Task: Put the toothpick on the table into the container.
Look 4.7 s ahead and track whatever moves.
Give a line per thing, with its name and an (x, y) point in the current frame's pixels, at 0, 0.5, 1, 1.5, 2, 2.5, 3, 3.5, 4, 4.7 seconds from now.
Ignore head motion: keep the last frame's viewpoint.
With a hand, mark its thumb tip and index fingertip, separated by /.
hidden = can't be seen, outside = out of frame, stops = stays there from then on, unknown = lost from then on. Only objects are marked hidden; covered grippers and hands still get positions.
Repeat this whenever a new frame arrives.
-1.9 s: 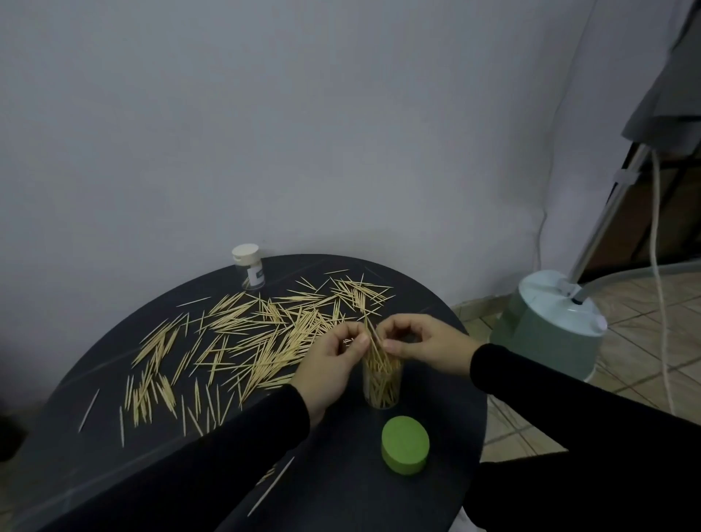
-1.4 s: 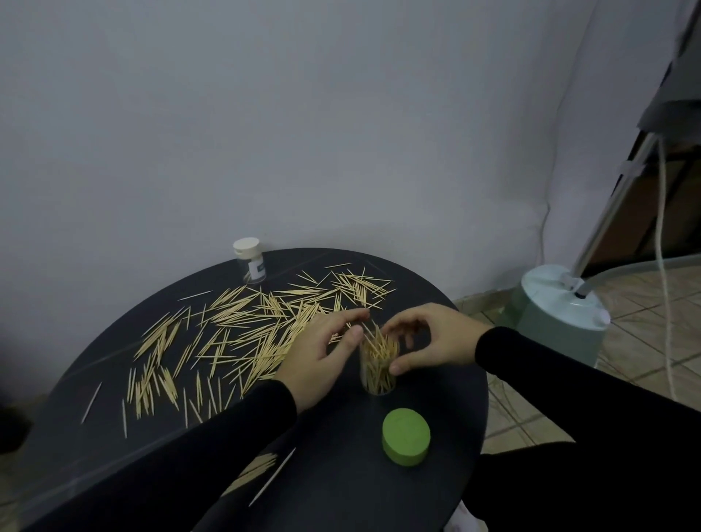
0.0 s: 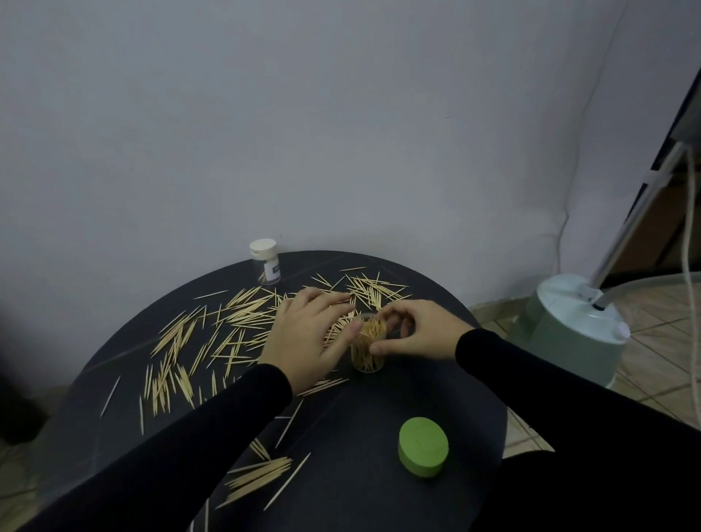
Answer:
small bunch of wooden toothpicks: hidden hidden hidden hidden hidden hidden (385, 302) (376, 310) (373, 304) (370, 293)
left hand: (360, 320)/(356, 304) (362, 317)/(355, 314) (377, 338)/(380, 311) (347, 292)/(349, 279) (359, 267)/(356, 257) (372, 284)/(376, 280) (347, 299)/(369, 289) (341, 311)/(355, 298) (335, 310)/(340, 299) (324, 304)/(324, 302)
right hand: (370, 346)/(371, 320) (370, 347)/(371, 320) (370, 345)/(370, 319) (394, 312)/(385, 285) (387, 279)/(366, 263) (385, 294)/(386, 281) (393, 301)/(385, 293) (378, 303)/(376, 304) (374, 302)/(373, 305) (373, 293)/(370, 296)

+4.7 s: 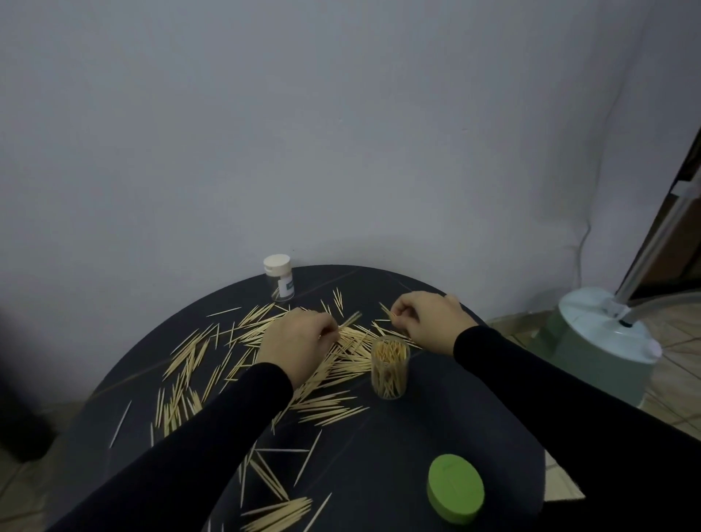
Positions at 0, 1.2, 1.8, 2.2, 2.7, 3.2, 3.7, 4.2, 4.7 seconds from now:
small bunch of wooden toothpicks: (347, 322) (369, 290) (385, 336) (385, 330) (388, 348) hidden hidden hidden hidden
small bunch of wooden toothpicks: (389, 314) (393, 310) (394, 350) hidden hidden hidden hidden hidden hidden
left hand: (342, 326)/(341, 323) (374, 305)/(378, 299) (390, 337)/(391, 334) (387, 333)/(386, 332) (390, 333)/(386, 326) (392, 334)/(396, 330) (350, 331)/(355, 321) (354, 333)/(371, 316) (353, 329)/(360, 321)
right hand: (393, 313)/(389, 317) (388, 314)/(387, 315) (386, 346)/(389, 340) (386, 370)/(377, 332) (386, 368)/(380, 331) (386, 368)/(378, 334) (391, 339)/(389, 318) (368, 331)/(382, 311) (377, 331)/(377, 321)

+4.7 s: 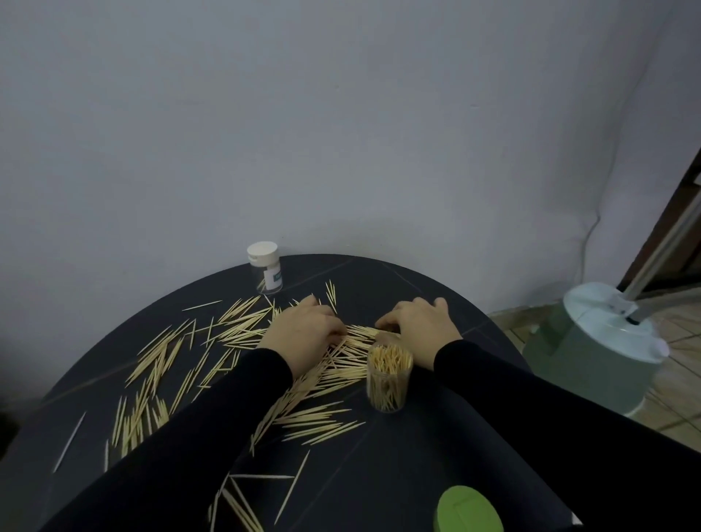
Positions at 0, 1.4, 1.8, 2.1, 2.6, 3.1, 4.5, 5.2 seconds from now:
small bunch of wooden toothpicks: hidden (368, 293) (366, 302) (380, 334) hidden hidden hidden hidden
small bunch of wooden toothpicks: hidden (402, 303) (399, 305) (398, 331) hidden hidden hidden hidden
small bunch of wooden toothpicks: hidden hidden hidden hidden hidden hidden (347, 300) (369, 311)
small bunch of wooden toothpicks: hidden hidden hidden hidden hidden hidden (383, 325) (388, 301)
left hand: (347, 329)/(355, 318) (364, 306)/(367, 304) (373, 321)/(379, 319) (384, 346)/(388, 343) (388, 333)/(388, 318) (350, 345)/(357, 319) (348, 314)/(352, 298) (378, 328)/(370, 276)
right hand: (374, 331)/(374, 319) (401, 306)/(403, 303) (388, 317)/(394, 318) (386, 345)/(392, 343) (404, 331)/(395, 326) (383, 343)/(377, 325) (394, 321)/(390, 320) (391, 313)/(382, 306)

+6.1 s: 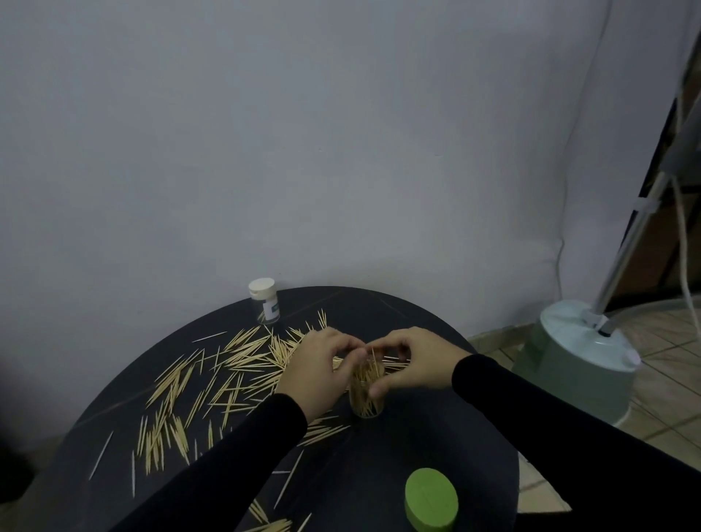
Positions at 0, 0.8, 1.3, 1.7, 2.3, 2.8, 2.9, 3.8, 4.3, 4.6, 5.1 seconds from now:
small bunch of wooden toothpicks: hidden hidden hidden hidden hidden (333, 355) (332, 345) (356, 361) hidden hidden hidden
left hand: (363, 348)/(369, 345) (380, 378)/(382, 352) (368, 374)/(374, 352) (341, 338)/(344, 322) (341, 372)/(340, 370) (332, 349)/(331, 345) (330, 345)/(329, 342) (357, 353)/(360, 335) (368, 375)/(375, 338) (370, 382)/(378, 357) (372, 394)/(376, 365)
right hand: (364, 389)/(358, 349) (367, 382)/(364, 358) (364, 388)/(360, 360) (380, 379)/(371, 350) (377, 355)/(375, 360) (388, 360)/(386, 354) (383, 352)/(382, 351) (363, 361)/(362, 356) (369, 389)/(364, 351) (367, 388)/(362, 360) (367, 393)/(360, 360)

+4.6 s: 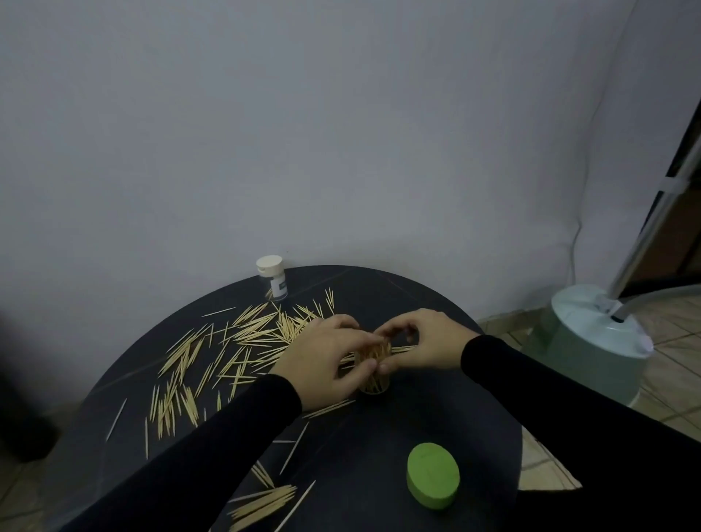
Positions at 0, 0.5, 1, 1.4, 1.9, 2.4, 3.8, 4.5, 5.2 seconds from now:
small bunch of wooden toothpicks: hidden hidden (320, 396) (332, 375) (333, 366) (330, 371) (361, 326) hidden hidden
left hand: (375, 359)/(385, 335) (377, 371)/(382, 343) (333, 404)/(328, 379) (328, 371)/(329, 366) (333, 362)/(333, 357) (327, 355)/(326, 352) (357, 336)/(363, 335) (374, 334)/(381, 309) (379, 361)/(391, 330)
right hand: (372, 365)/(368, 338) (373, 370)/(366, 338) (388, 345)/(387, 338) (364, 336)/(360, 334) (352, 335)/(347, 330) (357, 335)/(358, 333) (358, 337)/(372, 350) (367, 377)/(367, 353) (367, 369)/(369, 355)

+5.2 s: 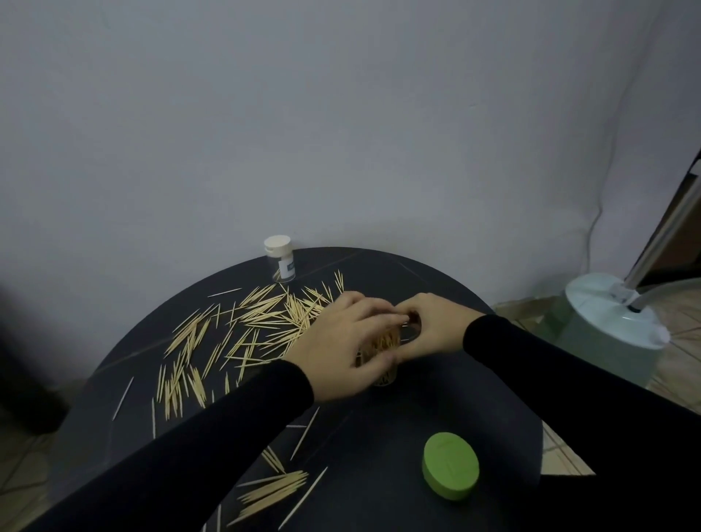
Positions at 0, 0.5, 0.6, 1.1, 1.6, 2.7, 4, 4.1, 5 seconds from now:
small bunch of wooden toothpicks: hidden hidden hidden hidden hidden (346, 327) (369, 313) (374, 331) (377, 337)
left hand: (396, 347)/(408, 315) (361, 326)/(370, 319) (368, 334)/(374, 332) (356, 371)/(343, 347) (337, 333)/(331, 324) (346, 324)/(339, 325) (372, 309)/(376, 310) (374, 319)/(376, 320) (379, 318)/(379, 316)
right hand: (381, 355)/(382, 340) (379, 358)/(379, 338) (379, 358)/(379, 339) (395, 340)/(384, 319) (375, 329)/(366, 313) (384, 309)/(382, 310) (379, 341)/(372, 312) (386, 352)/(373, 319) (382, 356)/(374, 324)

